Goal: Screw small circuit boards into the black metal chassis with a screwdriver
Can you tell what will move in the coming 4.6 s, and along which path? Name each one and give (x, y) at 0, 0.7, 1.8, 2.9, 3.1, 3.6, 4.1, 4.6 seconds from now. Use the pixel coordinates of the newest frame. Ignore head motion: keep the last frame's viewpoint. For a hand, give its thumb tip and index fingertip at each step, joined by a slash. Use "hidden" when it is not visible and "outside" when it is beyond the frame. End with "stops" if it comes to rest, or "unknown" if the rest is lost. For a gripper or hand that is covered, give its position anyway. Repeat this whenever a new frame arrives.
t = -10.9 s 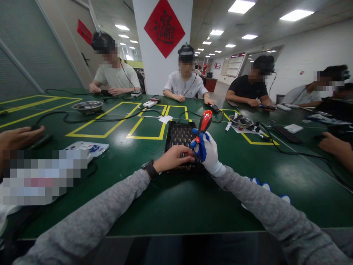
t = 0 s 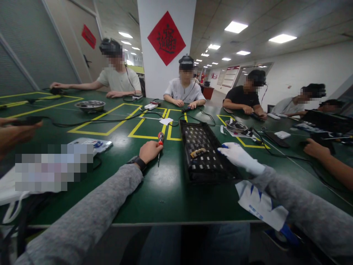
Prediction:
red-handled screwdriver: (160, 144) (162, 140) (202, 140) (208, 141) (211, 141) (200, 149) (204, 144) (204, 142)
black metal chassis: (203, 152) (184, 156) (183, 156) (184, 153) (183, 154) (183, 151) stops
left hand: (162, 146)/(158, 152) (163, 142)/(159, 150) (167, 146)/(163, 152) (166, 144)/(165, 149) (165, 144)/(163, 147) (165, 142)/(162, 145) stops
right hand: (217, 153)/(217, 154) (205, 139)/(205, 145) (207, 132)/(200, 135) (220, 131)/(209, 135) (221, 129)/(209, 134) (204, 138)/(197, 144) (210, 133)/(203, 136) (212, 133)/(205, 136)

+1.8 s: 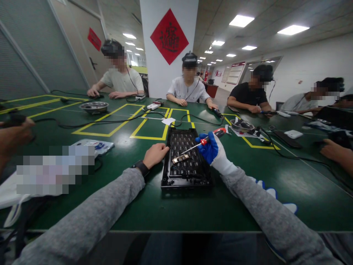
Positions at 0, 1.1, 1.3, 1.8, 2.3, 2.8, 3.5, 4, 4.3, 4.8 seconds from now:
red-handled screwdriver: (205, 141) (211, 143) (214, 143) (203, 152) (207, 147) (207, 145) (204, 148) (214, 146) (209, 149) (210, 147)
black metal chassis: (185, 158) (185, 155) (185, 156) (185, 153) (184, 151) stops
left hand: (168, 148)/(164, 154) (167, 145)/(166, 151) (166, 146)/(164, 149) (166, 144)/(162, 147) (165, 142)/(161, 146) stops
right hand: (210, 133)/(203, 136) (224, 132)/(212, 136) (225, 130)/(212, 135) (206, 140)/(199, 147) (213, 135)/(205, 138) (215, 134)/(207, 137) (208, 142)/(204, 142) (221, 135)/(214, 138) (215, 139)/(209, 141) (213, 139)/(209, 139)

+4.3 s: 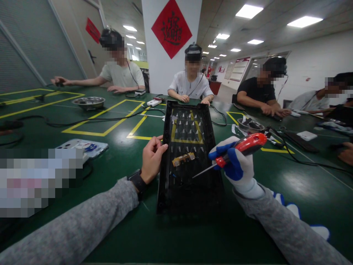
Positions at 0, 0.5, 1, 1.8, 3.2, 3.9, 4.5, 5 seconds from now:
red-handled screwdriver: (224, 160) (225, 158) (224, 151) (211, 175) (216, 165) (224, 158) (229, 157) (218, 167)
black metal chassis: (189, 155) (189, 156) (189, 156) (188, 154) (189, 160) (189, 163) stops
small brown circuit board: (184, 159) (184, 159) (184, 155) (185, 172) stops
left hand: (166, 145)/(161, 150) (166, 145)/(160, 151) (166, 144)/(161, 150) (165, 144)/(161, 151) (167, 149)/(165, 153) (181, 158)/(180, 157) (175, 152)/(179, 152) (167, 153)/(173, 144)
right hand: (231, 149)/(223, 149) (230, 148)/(223, 147) (232, 143)/(228, 140) (216, 165)/(207, 161) (224, 141)/(217, 144) (225, 141)/(218, 143) (237, 142)/(231, 140) (217, 149)/(218, 145)

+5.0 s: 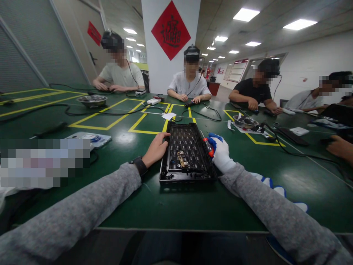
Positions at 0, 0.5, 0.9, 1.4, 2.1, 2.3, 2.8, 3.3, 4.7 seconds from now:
small brown circuit board: (182, 160) (182, 160) (182, 160) (181, 159) (181, 155) (179, 156) (179, 149) (177, 165) (176, 166)
right hand: (211, 139)/(212, 135) (233, 130)/(226, 129) (182, 145)/(173, 138) (181, 155)/(176, 153) (185, 145)/(180, 140) (186, 154)/(180, 144) (183, 149)/(184, 146) (184, 164)/(185, 161) (184, 167)/(182, 163)

